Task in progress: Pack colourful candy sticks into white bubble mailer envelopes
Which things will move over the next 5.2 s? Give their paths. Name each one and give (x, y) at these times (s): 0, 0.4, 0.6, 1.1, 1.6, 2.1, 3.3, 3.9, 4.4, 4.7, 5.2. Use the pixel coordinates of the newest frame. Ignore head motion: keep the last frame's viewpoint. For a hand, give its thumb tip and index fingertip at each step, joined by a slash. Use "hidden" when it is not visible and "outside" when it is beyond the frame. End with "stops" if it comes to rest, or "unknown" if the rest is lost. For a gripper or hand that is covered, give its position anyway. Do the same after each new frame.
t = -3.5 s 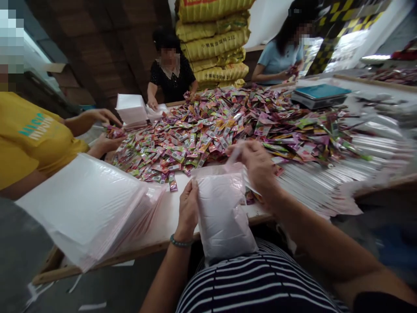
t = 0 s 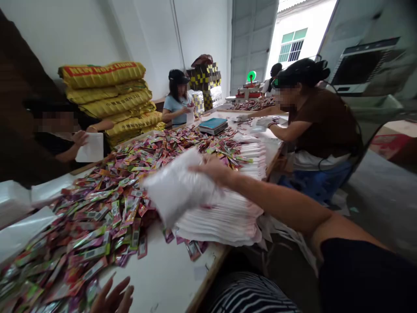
bunch of colourful candy sticks: hidden hidden hidden hidden hidden hidden (172, 249) (167, 256) (171, 258) (157, 265) (169, 293)

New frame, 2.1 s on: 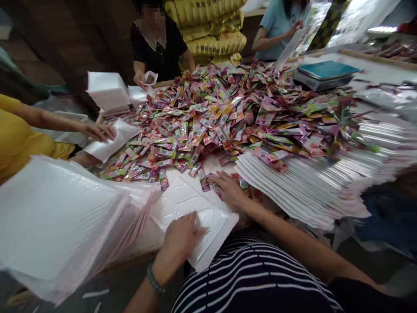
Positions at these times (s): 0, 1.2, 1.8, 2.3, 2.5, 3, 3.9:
bunch of colourful candy sticks: hidden (216, 176) (211, 178) (214, 181) (204, 179) (207, 201) (206, 203)
left hand: (202, 229)/(197, 216) (200, 174)/(196, 172) (200, 182)/(199, 171) (212, 189)/(215, 177) (199, 184)/(203, 182) (197, 203)/(202, 202) (198, 207)/(202, 204)
right hand: (218, 187)/(211, 180) (234, 179)/(228, 176) (229, 187)/(216, 180) (218, 186)/(213, 175) (209, 171)/(203, 166) (188, 148)/(184, 147) (193, 170)/(198, 175)

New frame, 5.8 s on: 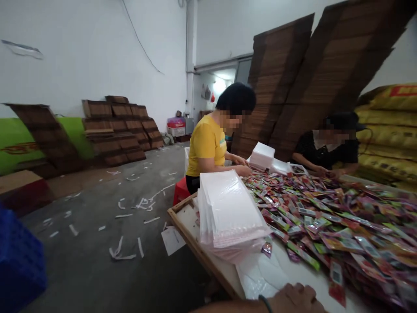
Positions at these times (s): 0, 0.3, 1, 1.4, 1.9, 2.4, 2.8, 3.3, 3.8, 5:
white bubble mailer: (264, 278) (264, 278) (282, 295) (282, 280) (291, 278) (296, 278) (296, 275) (290, 277) (289, 281) outside

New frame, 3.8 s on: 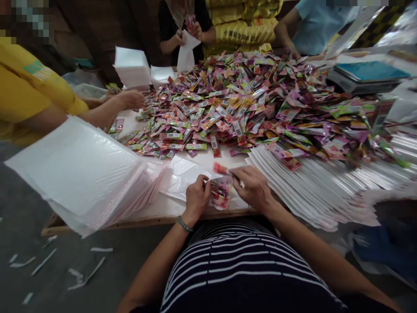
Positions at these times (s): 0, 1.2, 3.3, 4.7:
white bubble mailer: (192, 183) (198, 205) (207, 204) (207, 204)
bunch of colourful candy sticks: hidden hidden (204, 164) (216, 172)
left hand: (209, 181)/(209, 181) (197, 199)/(198, 203) (204, 171)/(205, 154) (207, 175)/(212, 175)
right hand: (232, 177)/(227, 173) (200, 135)/(198, 137) (206, 161)/(204, 163) (217, 129)/(217, 129)

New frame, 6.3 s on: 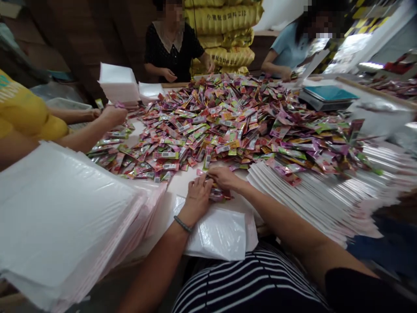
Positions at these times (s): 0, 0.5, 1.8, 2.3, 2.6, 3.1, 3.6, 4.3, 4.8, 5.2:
white bubble mailer: (215, 231) (215, 231) (194, 212) (200, 212) (205, 203) (215, 185) (214, 177) (228, 187) (227, 188) (231, 180)
bunch of colourful candy sticks: (217, 190) (210, 190) (231, 215) (236, 215) (220, 203) (214, 178) (215, 174) (227, 198) hidden hidden
left hand: (212, 198)/(212, 182) (205, 195)/(205, 182) (223, 229)/(226, 196) (235, 231)/(235, 196) unknown

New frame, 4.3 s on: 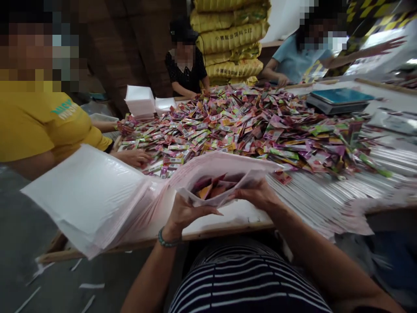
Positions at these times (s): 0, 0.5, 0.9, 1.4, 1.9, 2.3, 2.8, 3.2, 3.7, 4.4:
white bubble mailer: (218, 183) (220, 185) (225, 178) (231, 183) (225, 215) (230, 216) (224, 213) (223, 216) (225, 225) (222, 230)
left hand: (220, 215)/(212, 187) (223, 210)/(218, 191) (223, 205)/(218, 187) (210, 182)/(217, 188) (210, 187)/(212, 184) (212, 183)/(215, 178) (208, 182)/(208, 179) (213, 193)/(208, 183) (201, 200)/(206, 193) (195, 206)/(203, 198)
right hand: (225, 199)/(220, 187) (214, 197)/(214, 203) (213, 187)/(217, 193) (229, 186)/(227, 181) (219, 181)/(226, 184) (214, 171)/(211, 173) (356, 238)/(355, 242) (224, 188)/(223, 184) (234, 194)/(227, 192) (249, 217)/(236, 209)

